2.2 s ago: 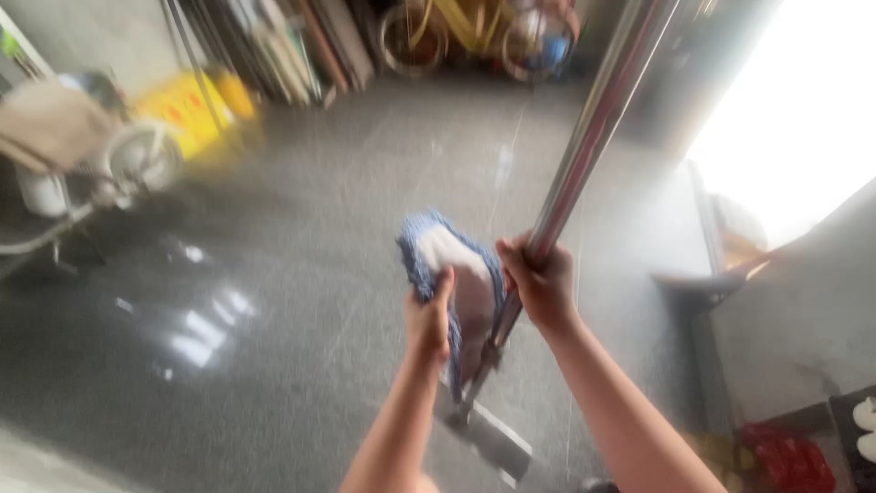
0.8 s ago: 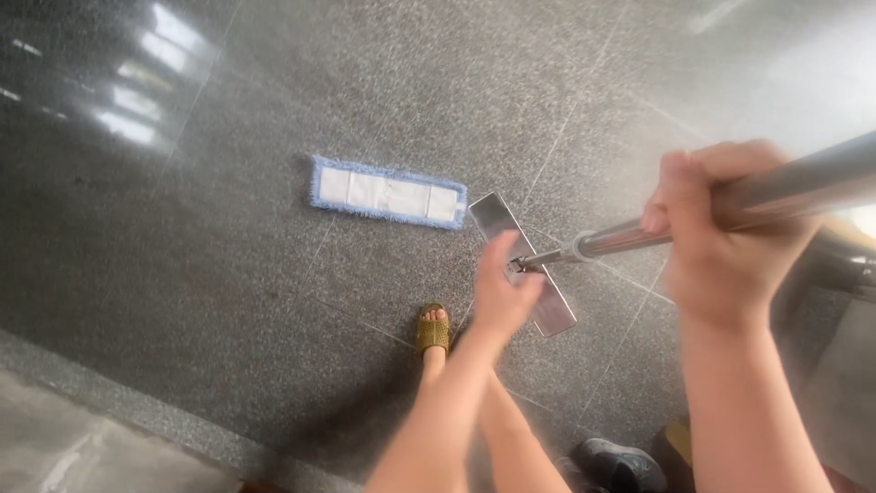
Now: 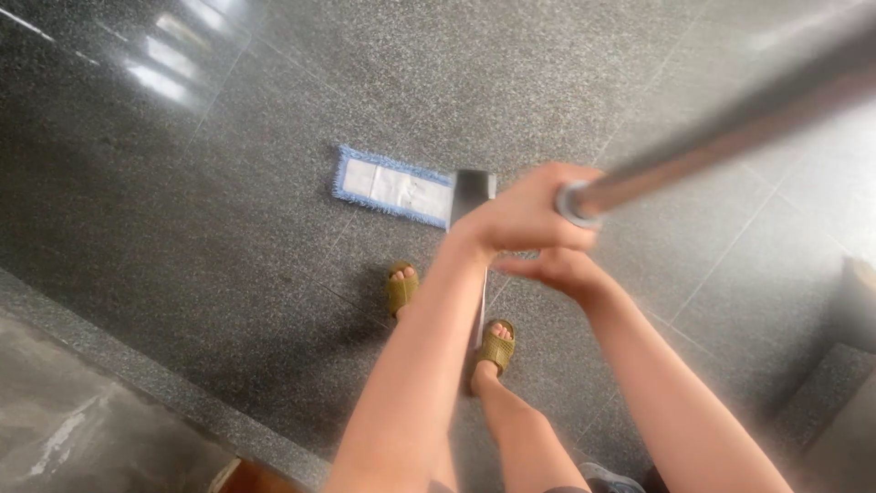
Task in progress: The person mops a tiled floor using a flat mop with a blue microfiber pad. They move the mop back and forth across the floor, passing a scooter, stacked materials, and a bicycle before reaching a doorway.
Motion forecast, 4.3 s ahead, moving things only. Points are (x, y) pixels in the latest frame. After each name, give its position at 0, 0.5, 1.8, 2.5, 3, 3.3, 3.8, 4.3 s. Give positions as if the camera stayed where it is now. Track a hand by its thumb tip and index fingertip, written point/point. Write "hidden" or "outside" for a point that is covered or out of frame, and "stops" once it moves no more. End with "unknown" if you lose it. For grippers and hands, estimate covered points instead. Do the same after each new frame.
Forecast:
metal flat mop with long handle: (578, 203) (505, 210) (490, 201) (468, 216) (480, 208) (499, 217) (516, 220) (514, 229)
blue and white microfiber mop pad: (408, 190) (408, 190) (408, 190) (408, 190) (408, 190) (445, 198) (459, 211) (461, 211)
left hand: (576, 238)/(598, 218) (439, 256)/(439, 207) (394, 241)/(408, 195) (362, 209)/(378, 178) (387, 196)/(396, 171) (416, 191)/(419, 177) (424, 201)/(434, 181) (446, 231)/(444, 197)
right hand: (525, 253)/(532, 201) (515, 158)/(505, 195) (445, 190)/(445, 192) (432, 190)/(434, 196) (454, 190)/(455, 199) (471, 200)/(472, 209) (497, 204)/(498, 215) (517, 215)/(514, 218)

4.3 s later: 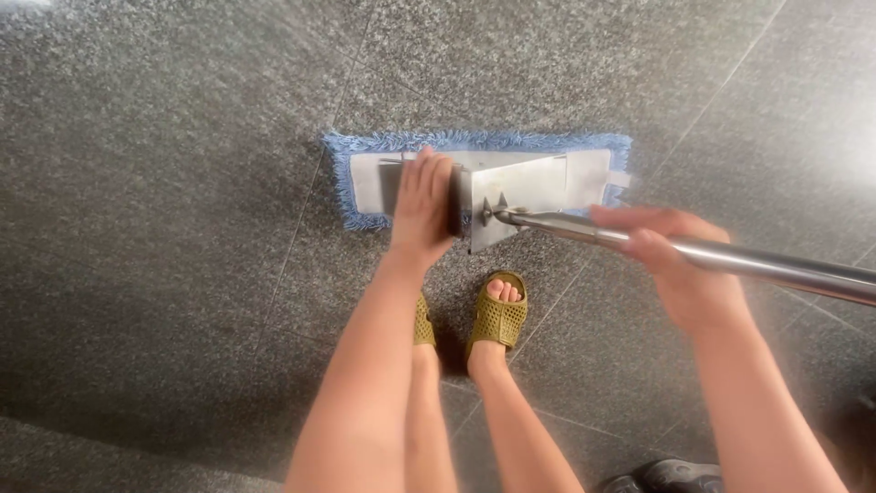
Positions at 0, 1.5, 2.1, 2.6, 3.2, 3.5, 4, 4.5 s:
metal flat mop with long handle: (602, 237) (576, 247) (610, 230) (591, 234) (658, 242) (682, 314) (802, 320) hidden
blue and white microfiber mop pad: (479, 175) (452, 181) (458, 179) (455, 175) (453, 199) (450, 209) (424, 235) (389, 333)
left hand: (458, 220)/(449, 163) (406, 208)/(408, 165) (441, 205)/(460, 165) (428, 197)/(422, 158) unknown
right hand: (627, 237)/(616, 238) (567, 248)/(568, 259) (647, 237)/(645, 250) (576, 232)/(573, 234) (513, 240)/(522, 208) (548, 285)/(558, 225) (603, 178)/(625, 134) unknown

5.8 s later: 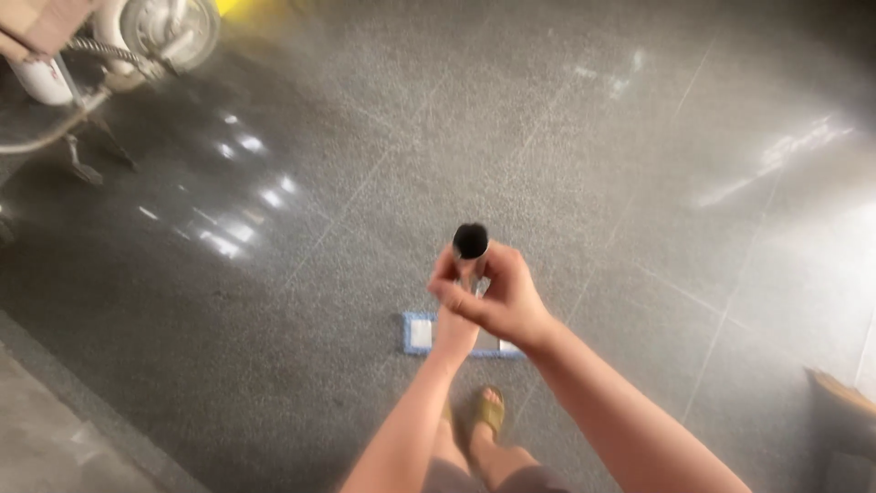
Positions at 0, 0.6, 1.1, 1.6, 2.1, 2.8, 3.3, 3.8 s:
metal flat mop with long handle: (469, 274) (393, 259) (323, 142) (305, 87) (254, 29) outside outside outside
blue and white microfiber mop pad: (468, 337) (380, 302) (286, 159) (270, 82) (224, 44) outside outside outside
left hand: (488, 295)/(470, 308) (427, 255)/(422, 258) (352, 165)/(352, 166) (342, 122)/(331, 123) (299, 82)/(289, 84) (214, 21)/(210, 30) (220, 34)/(218, 32) (249, 9)/(242, 6)
right hand: (429, 281)/(455, 285) (308, 218)/(332, 243) (265, 94)/(282, 105) (247, 4)/(266, 15) outside outside outside outside

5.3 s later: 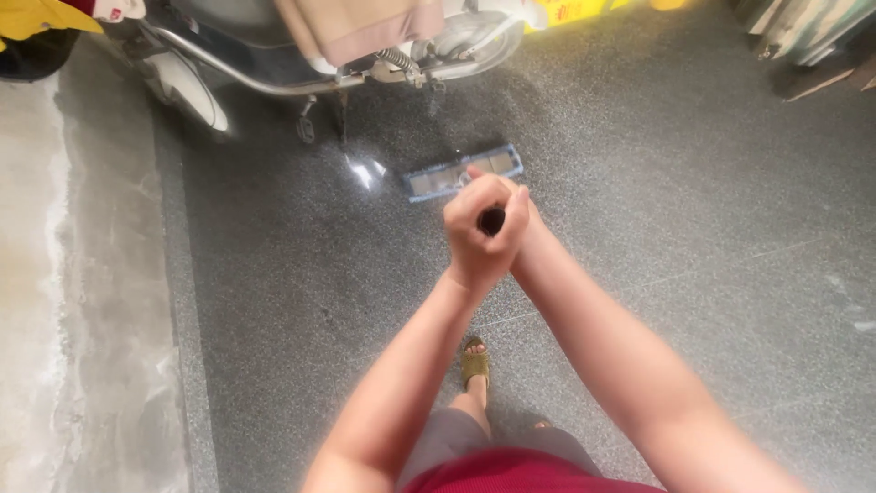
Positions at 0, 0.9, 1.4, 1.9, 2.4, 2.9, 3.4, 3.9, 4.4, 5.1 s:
metal flat mop with long handle: (472, 189) (491, 213) (562, 317) (580, 363) (555, 376) (541, 349) (478, 293) (436, 233) (463, 135) (496, 25)
blue and white microfiber mop pad: (463, 173) (478, 196) (545, 307) (561, 333) (541, 347) (524, 312) (464, 251) (435, 208) (469, 115) (507, 6)
left hand: (525, 189)/(515, 221) (569, 233)/(558, 252) (699, 387)/(670, 411) (697, 468)/(667, 482) (639, 467)/(613, 483) (622, 454)/(600, 472) (522, 385)/(514, 386) (449, 307)/(432, 305) (450, 178)/(430, 182) (477, 22)/(462, 16)
right hand: (545, 222)/(540, 205) (584, 282)/(573, 265) (642, 363)/(627, 343) (662, 396)/(646, 376) (631, 426)/(616, 407) (608, 400)/(595, 385) (479, 284)/(473, 273) (452, 238)/(452, 238) (469, 158)/(473, 174) (504, 69)/(509, 83)

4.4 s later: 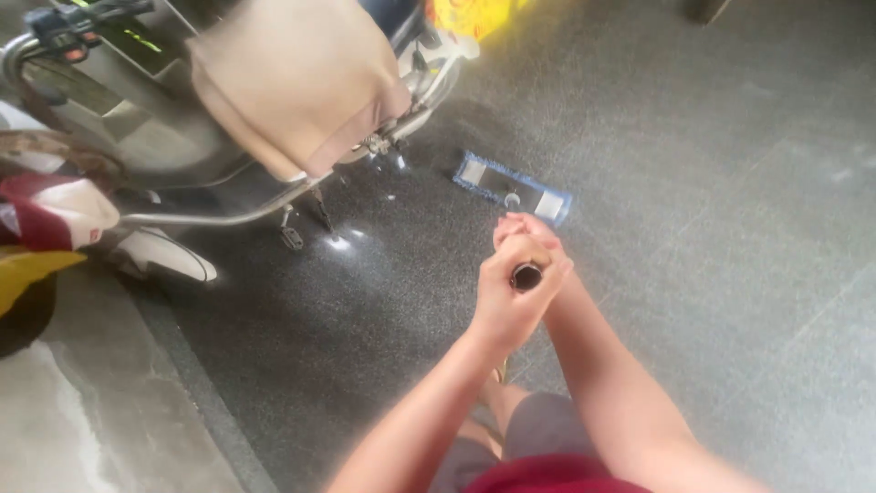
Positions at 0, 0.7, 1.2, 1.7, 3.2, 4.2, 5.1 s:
metal flat mop with long handle: (513, 210) (489, 93) (530, 4) outside outside outside outside
blue and white microfiber mop pad: (512, 189) (491, 72) outside outside outside outside outside
left hand: (563, 272)/(545, 285) (504, 110)/(488, 110) (556, 6)/(541, 6) outside outside outside outside
right hand: (504, 219)/(517, 232) (493, 122)/(506, 132) (529, 49)/(533, 54) outside outside outside outside

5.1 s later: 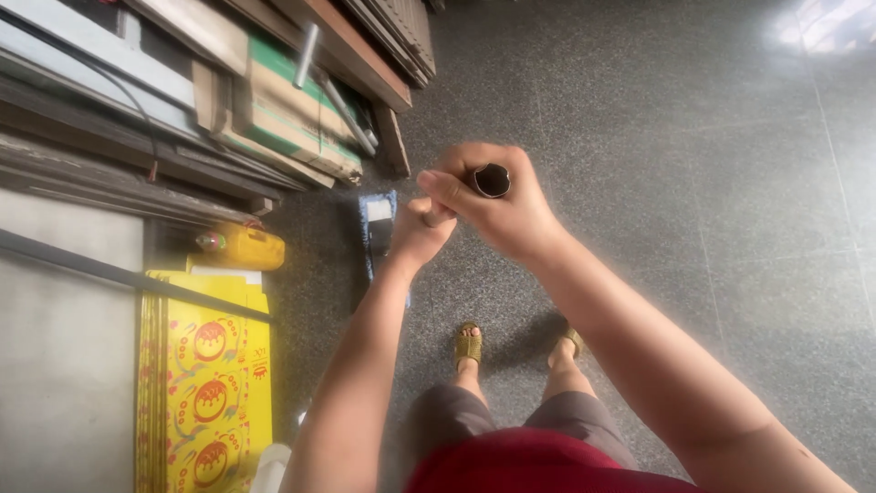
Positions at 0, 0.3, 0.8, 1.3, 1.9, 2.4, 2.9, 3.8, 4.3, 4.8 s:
metal flat mop with long handle: (435, 216) (582, 191) (851, 158) (810, 112) (615, 56) (596, 66) (603, 64) (547, 98) (554, 92) (631, 81)
blue and white microfiber mop pad: (383, 249) (540, 219) (817, 189) (751, 136) (563, 86) (544, 95) (542, 120) (508, 151) (515, 142) (571, 117)
left hand: (454, 215)/(451, 221) (576, 205)/(565, 213) (779, 198)/(760, 205) (771, 152)/(747, 160) (610, 84)/(586, 113) (594, 96)/(581, 106) (598, 91)/(586, 100) (546, 112)/(544, 126) (563, 107)/(559, 100) (626, 105)/(618, 106)
right hand: (423, 178)/(440, 206) (638, 126)/(654, 164) outside outside outside outside outside (561, 28)/(572, 48) (563, 17)/(582, 42) outside/(731, 20)

